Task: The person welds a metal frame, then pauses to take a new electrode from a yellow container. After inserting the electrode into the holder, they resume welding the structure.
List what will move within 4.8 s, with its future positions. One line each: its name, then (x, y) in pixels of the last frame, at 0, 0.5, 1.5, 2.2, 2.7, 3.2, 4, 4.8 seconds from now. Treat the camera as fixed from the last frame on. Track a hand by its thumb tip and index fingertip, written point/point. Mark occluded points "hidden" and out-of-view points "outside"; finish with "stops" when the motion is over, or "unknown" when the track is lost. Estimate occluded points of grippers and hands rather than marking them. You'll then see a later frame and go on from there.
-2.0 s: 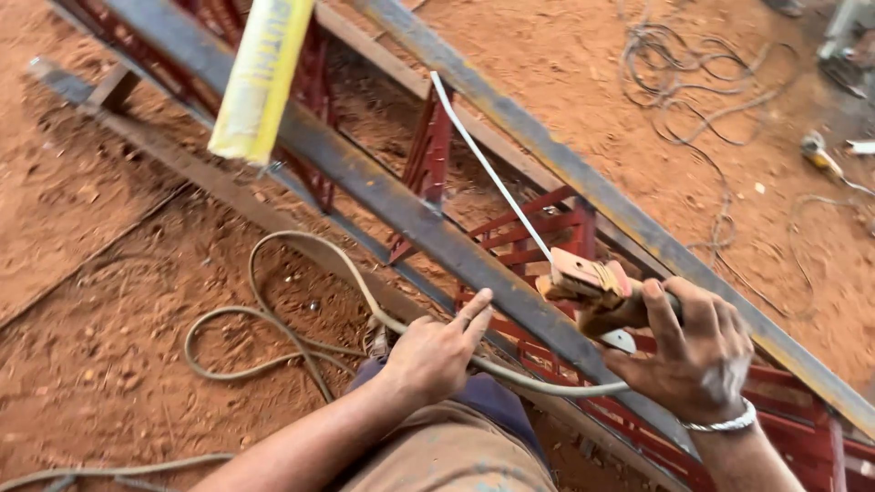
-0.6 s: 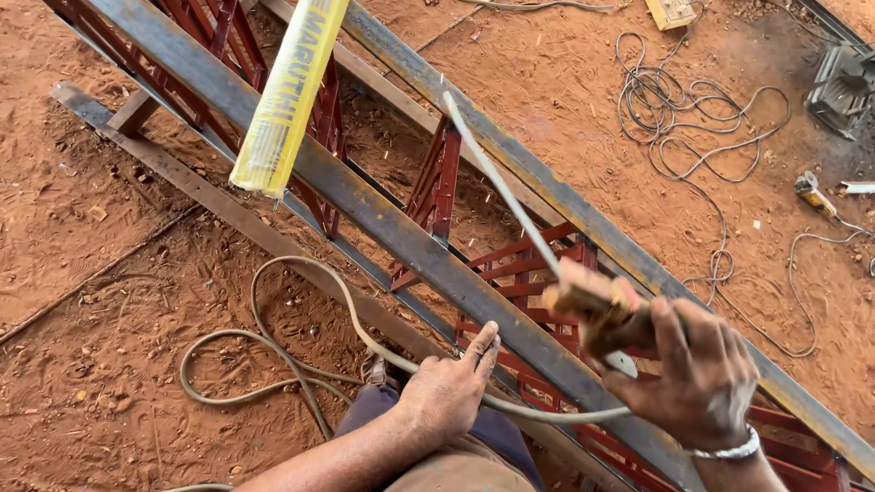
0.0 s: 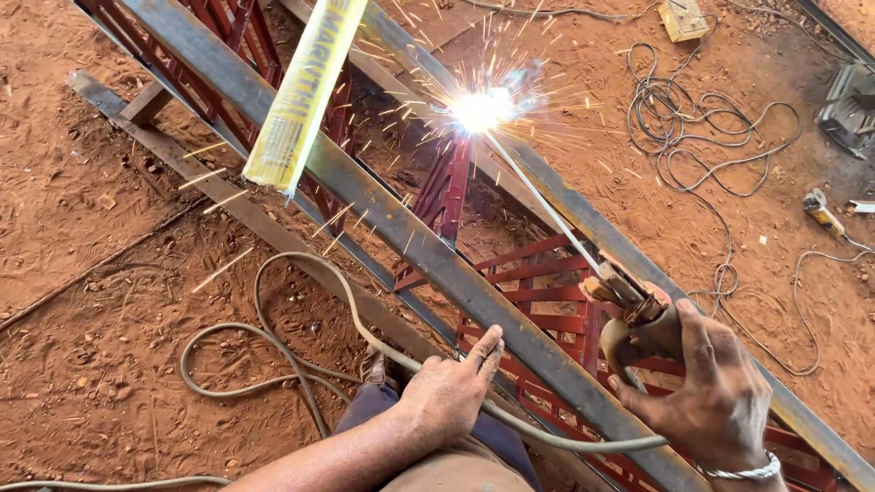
electrode holder with welding rod: (645, 323) (643, 328) (624, 327) (624, 324) (625, 316) stops
right hand: (619, 379)/(686, 301) (618, 385)/(681, 309) (614, 357)/(626, 314) (620, 346)/(628, 313) (618, 343)/(629, 304) (624, 348)/(631, 306) (626, 351)/(634, 307) (607, 352)/(637, 296)

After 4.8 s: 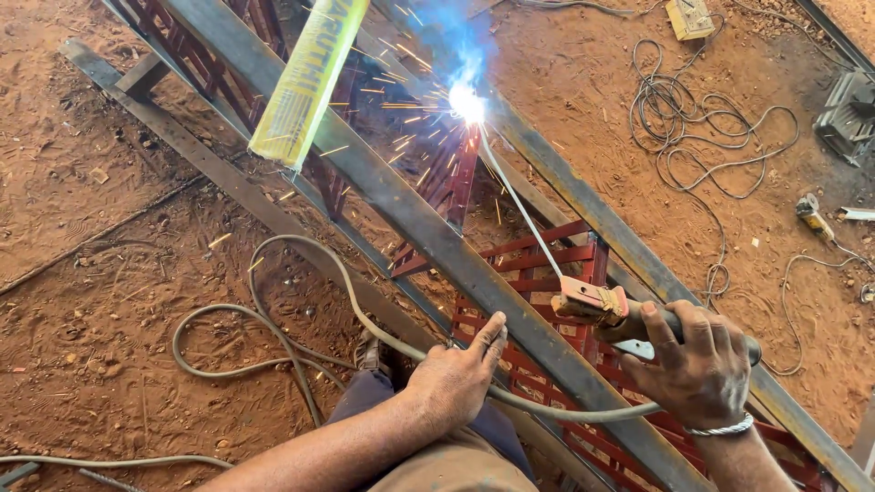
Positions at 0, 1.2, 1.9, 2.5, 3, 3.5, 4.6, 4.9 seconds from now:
right hand: (608, 351)/(646, 298) (618, 358)/(652, 304) (616, 359)/(645, 307) (615, 354)/(640, 306) (614, 356)/(640, 307) (616, 358)/(630, 312) stops

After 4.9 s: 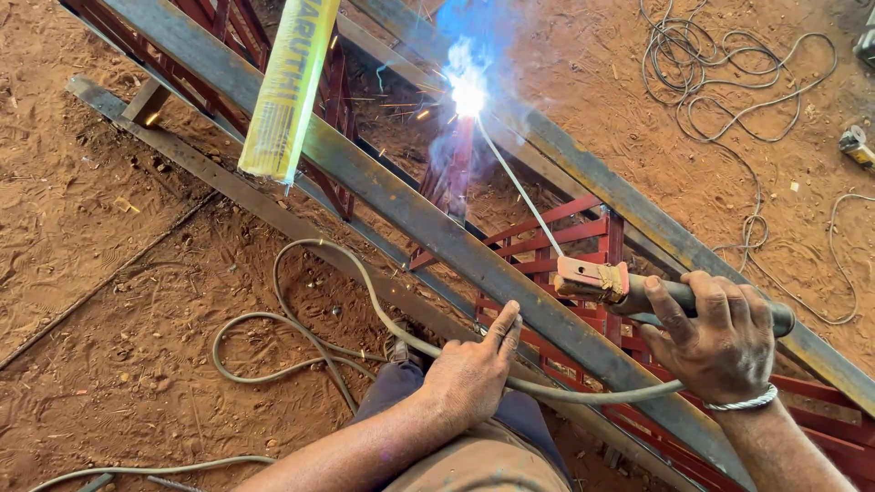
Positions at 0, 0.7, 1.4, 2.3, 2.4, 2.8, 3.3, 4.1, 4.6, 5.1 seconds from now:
electrode holder with welding rod: (645, 291) (816, 383) (786, 416) (695, 298) (695, 295) (694, 290) (689, 297) stops
grey welding cable: (417, 343) (427, 349) (454, 365) (498, 418) (498, 417) stops
left hand: (489, 376)/(512, 319) (496, 374)/(508, 322) (522, 391)/(527, 331) (574, 425)/(579, 361) (578, 424)/(579, 363) (580, 425)/(581, 364) (579, 425)/(579, 362) (588, 427)/(578, 360) (581, 423)/(577, 363) (578, 423)/(576, 362)
right hand: (639, 324)/(649, 278) (750, 410)/outside (732, 443)/(831, 409) (683, 332)/(709, 289) (680, 333)/(711, 287) (680, 333)/(709, 283) (688, 328)/(704, 291) (691, 324)/(701, 291) (690, 339)/(708, 290) (686, 341)/(704, 291)

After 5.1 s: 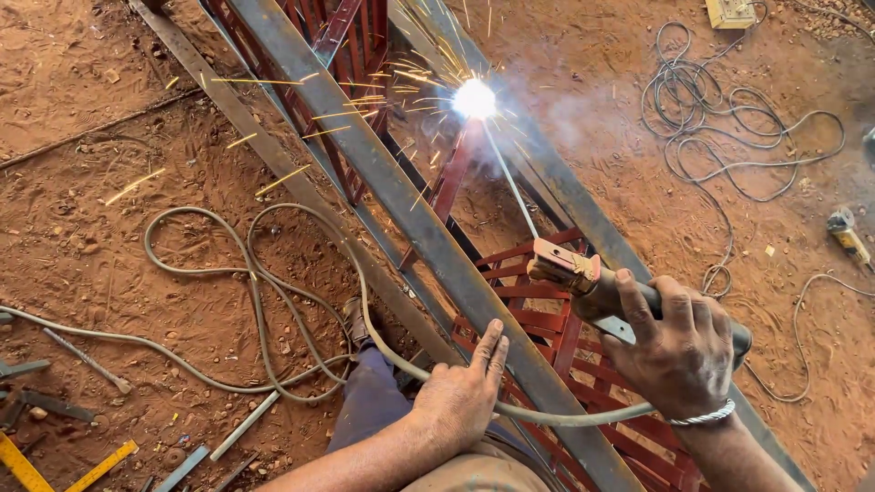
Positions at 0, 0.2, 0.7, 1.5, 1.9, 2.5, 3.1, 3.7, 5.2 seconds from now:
electrode holder with welding rod: (612, 287) (612, 287) (610, 288) (606, 289) (605, 291) (601, 294) (661, 260) (613, 272) (609, 272)
grey welding cable: (407, 366) (407, 366) (407, 366) (405, 366) (404, 366) (399, 362) (368, 359) (393, 359) (395, 364)
left hand: (482, 399)/(497, 340) (479, 397)/(497, 340) (481, 399)/(497, 338) (480, 398)/(495, 339) (472, 395)/(492, 339) (469, 398)/(491, 348) (457, 388)/(448, 328) (454, 416)/(452, 338) (454, 420)/(452, 341)
right hand: (604, 335)/(622, 273) (602, 339)/(623, 274) (600, 340)/(620, 271) (599, 340)/(616, 271) (599, 344)/(615, 274) (580, 339)/(613, 279) (642, 335)/(692, 235) (639, 296)/(597, 245) (635, 308)/(599, 247)

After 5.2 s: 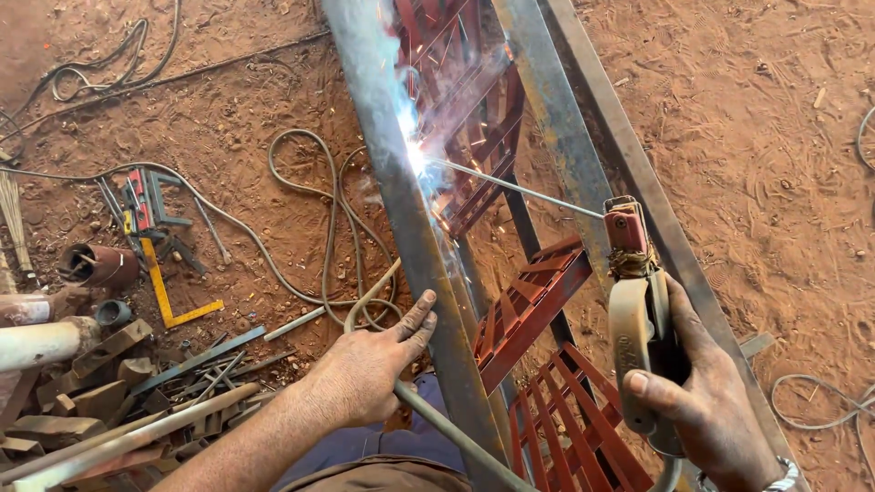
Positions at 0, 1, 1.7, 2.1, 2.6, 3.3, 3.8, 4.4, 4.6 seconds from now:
electrode holder with welding rod: (643, 314) (647, 339) (640, 340) stops
left hand: (384, 388)/(426, 321) (396, 396)/(424, 325) (395, 394)/(425, 326) (395, 395)/(422, 326) (397, 399)/(423, 324) (402, 398)/(424, 324) (399, 399)/(424, 323) stops
right hand: (633, 374)/(665, 279) (682, 340)/(632, 323) (649, 378)/(642, 297) (642, 385)/(645, 296) (656, 378)/(636, 302) (628, 390)/(643, 294) (630, 388)/(643, 299) (659, 368)/(634, 305) (659, 370)/(631, 305)

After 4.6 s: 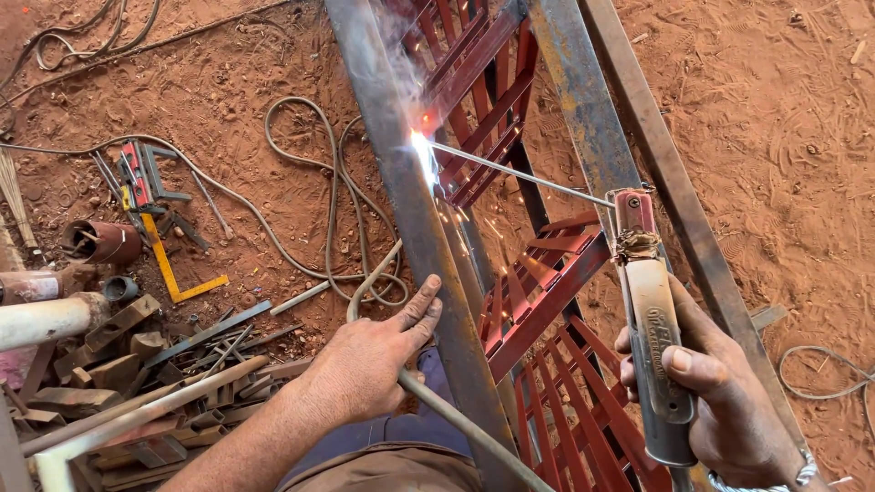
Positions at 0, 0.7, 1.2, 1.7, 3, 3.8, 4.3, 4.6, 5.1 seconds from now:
electrode holder with welding rod: (652, 321) (657, 316) (658, 317) (655, 315) (657, 316) (653, 314) (651, 314) (669, 309) (649, 309)

